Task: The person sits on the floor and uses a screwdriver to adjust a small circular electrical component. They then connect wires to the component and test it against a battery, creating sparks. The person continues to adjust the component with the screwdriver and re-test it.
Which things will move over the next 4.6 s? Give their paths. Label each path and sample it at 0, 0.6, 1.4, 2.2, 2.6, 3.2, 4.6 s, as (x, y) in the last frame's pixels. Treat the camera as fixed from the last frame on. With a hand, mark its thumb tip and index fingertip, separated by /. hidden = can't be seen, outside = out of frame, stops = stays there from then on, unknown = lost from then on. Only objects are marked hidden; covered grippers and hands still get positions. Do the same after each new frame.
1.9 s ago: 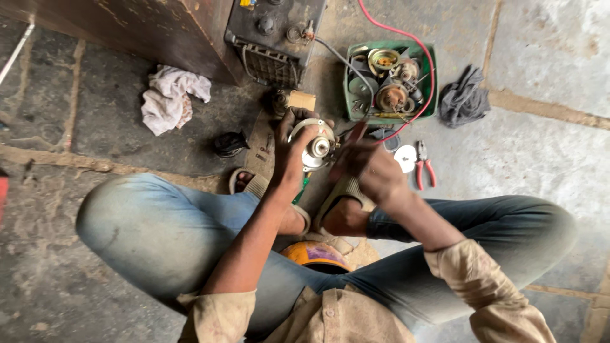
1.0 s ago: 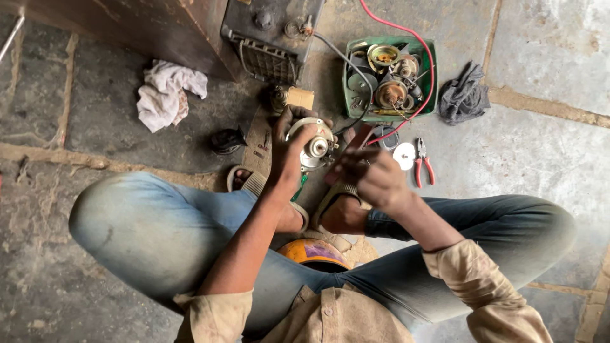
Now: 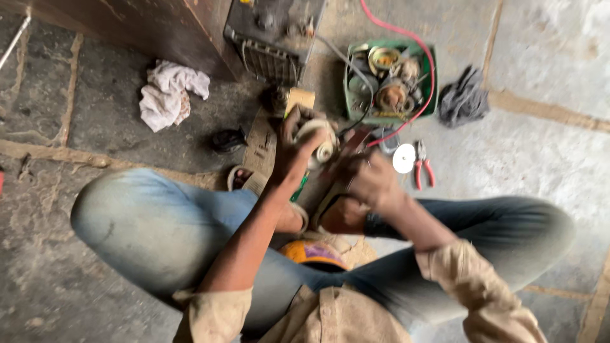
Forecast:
round metal horn housing: (316, 142) (308, 148) (309, 146) (319, 130) (319, 123) (316, 127) (318, 133)
folded reddish sandpaper: (351, 148) (361, 127) (346, 146) (355, 136) (361, 118) (358, 121) (363, 124)
left hand: (320, 129)/(317, 118) (316, 129)/(319, 125) (315, 128)/(321, 121) (310, 108)/(320, 120) (312, 109)/(322, 114) (310, 112)/(316, 114) (319, 119)/(307, 113)
right hand: (353, 176)/(343, 172) (352, 163)/(341, 156) (351, 150)/(341, 142) (359, 132)/(358, 120) (346, 153)/(343, 141) (351, 164)/(340, 155) (363, 151)/(351, 142)

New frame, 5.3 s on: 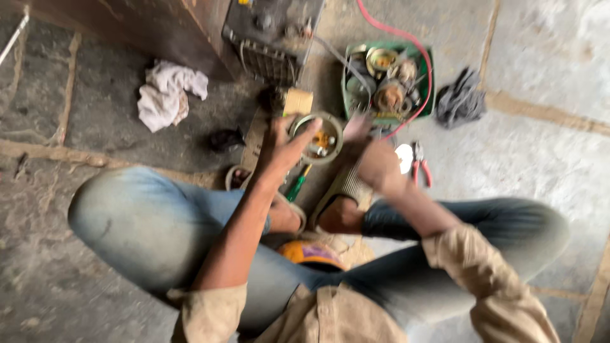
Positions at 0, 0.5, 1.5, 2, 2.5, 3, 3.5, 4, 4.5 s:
round metal horn housing: (316, 138) (316, 138) (314, 136) (314, 129) (305, 131) (312, 128) (351, 257) (300, 125) (307, 137)
folded reddish sandpaper: (356, 130) (358, 125) (356, 133) (365, 119) (368, 130) (359, 129) (355, 150) (350, 147) (350, 147)
left hand: (318, 124)/(310, 123) (316, 123)/(314, 127) (314, 119)/(299, 114) (312, 116)/(309, 113) (308, 111)/(309, 107) (312, 108)/(313, 106) (357, 235)/(363, 223) (293, 125)/(291, 108) (280, 114)/(320, 114)
right hand: (359, 164)/(356, 162) (357, 171)/(348, 160) (349, 171)/(342, 164) (358, 165)/(347, 157) (360, 158)/(352, 151) (347, 139)/(340, 134) (349, 149)/(349, 147) (360, 119)/(364, 122) (391, 125)/(402, 130)

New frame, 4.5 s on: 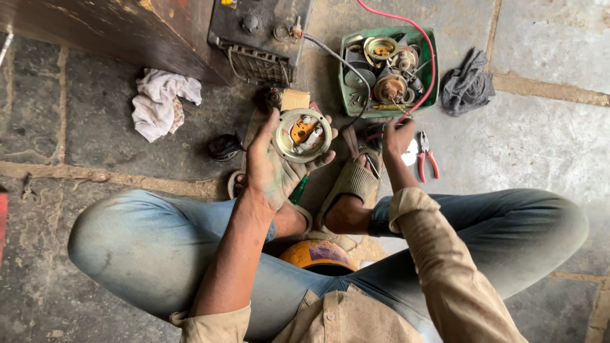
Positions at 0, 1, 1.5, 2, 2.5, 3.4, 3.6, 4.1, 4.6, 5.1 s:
round metal horn housing: (303, 135) (280, 37) (283, 34) (284, 31) (283, 35) (276, 36) (289, 42) (318, 151) (315, 162) (313, 173)
red cable: (427, 40) (418, 9) (433, 4) (434, 3) (426, 7) (447, 17) (444, 60) stops
thin metal diaphragm disc: (410, 152) (410, 152) (410, 152) (410, 152) (410, 152) (410, 152) (410, 152) (403, 148) (389, 129) (325, 139)
left hand: (273, 114)/(315, 110) (256, 50)/(275, 3) (266, 42)/(278, 3) (261, 48)/(273, 3) (267, 50)/(273, 6) (278, 59)/outside (299, 66)/(284, 12) (323, 131)/(331, 149) (332, 164)/(305, 167) (318, 121)/(323, 122)
right hand: (393, 111)/(404, 115) (331, 10)/(331, 11) (321, 19)/(321, 20) (310, 18)/(314, 26) (313, 16)/(315, 21) (396, 50)/(389, 57) (443, 104)/(442, 102) (392, 138)/(414, 129) (386, 117)/(383, 121) (326, 127)/(323, 129)

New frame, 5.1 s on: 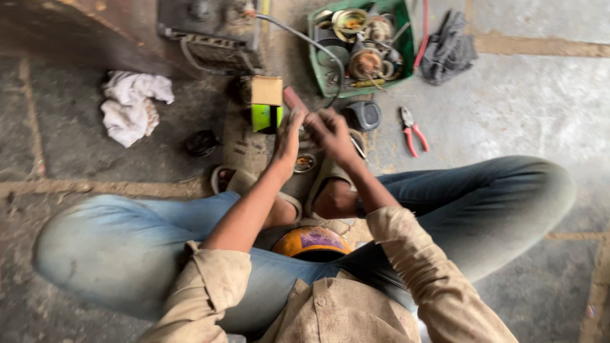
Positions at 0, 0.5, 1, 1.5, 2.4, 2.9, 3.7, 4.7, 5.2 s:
folded reddish sandpaper: (325, 114) (316, 104) (307, 93) (305, 105) (310, 140) (317, 134) (316, 132) (323, 124) (317, 137)
thin metal diaphragm disc: (303, 124) (258, 106) (275, 98) (273, 96) (269, 98) (265, 104) (257, 108) (270, 100) (258, 109)
left hand: (300, 106)/(306, 106) (246, 87)/(280, 76) (282, 81)/(296, 68) (303, 99)/(307, 77) (307, 103)/(322, 78) (303, 108)/(329, 79) (302, 107)/(323, 77) (311, 106)/(322, 73) (304, 118)/(327, 79)
right hand: (309, 111)/(307, 114) (334, 103)/(338, 96) (298, 102)/(298, 90) (303, 111)/(296, 113) (313, 104)/(309, 116) (297, 139)/(304, 135) (299, 128)/(303, 122) (301, 126)/(313, 107) (301, 114)/(313, 110)

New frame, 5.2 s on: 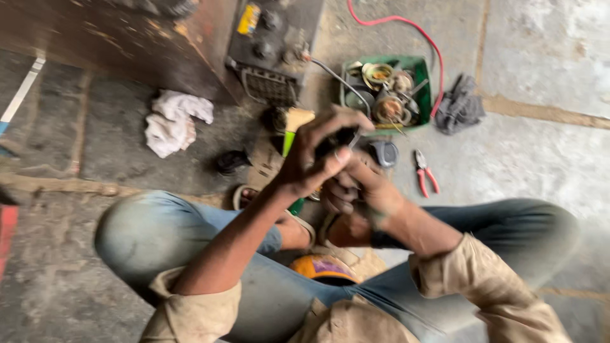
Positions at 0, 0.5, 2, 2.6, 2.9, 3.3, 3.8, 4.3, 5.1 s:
folded reddish sandpaper: (345, 171) (332, 159) hidden (292, 11) (297, 3) (311, 14) (300, 24) stops
thin metal diaphragm disc: (341, 141) (325, 113) (301, 25) (346, 22) (355, 35) (358, 41) (303, 27) (306, 25) (314, 26)
left hand: (347, 153)/(366, 124) (323, 122)/(341, 95) (292, 16)/(293, 12) (283, 52)/(291, 26) (309, 47)/(284, 24) (303, 42)/(297, 32) (305, 59)/(294, 46) (312, 59)/(298, 51) (315, 59)/(307, 37)
right hand: (334, 150)/(344, 147) (363, 140)/(340, 148) (328, 7)/(324, 12) (355, 27)/(351, 6) (365, 40)/(356, 23) (366, 46)/(365, 29) (316, 44)/(304, 6) (303, 44)/(309, 8) (318, 44)/(316, 7)

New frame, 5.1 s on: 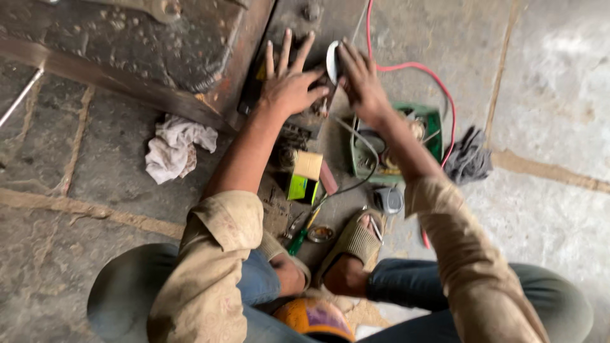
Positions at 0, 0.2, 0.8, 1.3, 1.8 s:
thin metal diaphragm disc: (334, 62) (326, 64) (326, 65) (364, 40) (365, 122)
left hand: (331, 92)/(324, 70) (326, 94)/(313, 84) (332, 90)/(311, 85) (329, 88)/(331, 59) (369, 104)/(380, 106)
right hand: (336, 79)/(337, 44) (328, 82)/(332, 47) (323, 89)/(331, 51) (390, 34)/(365, 26) (419, 103)/(391, 120)

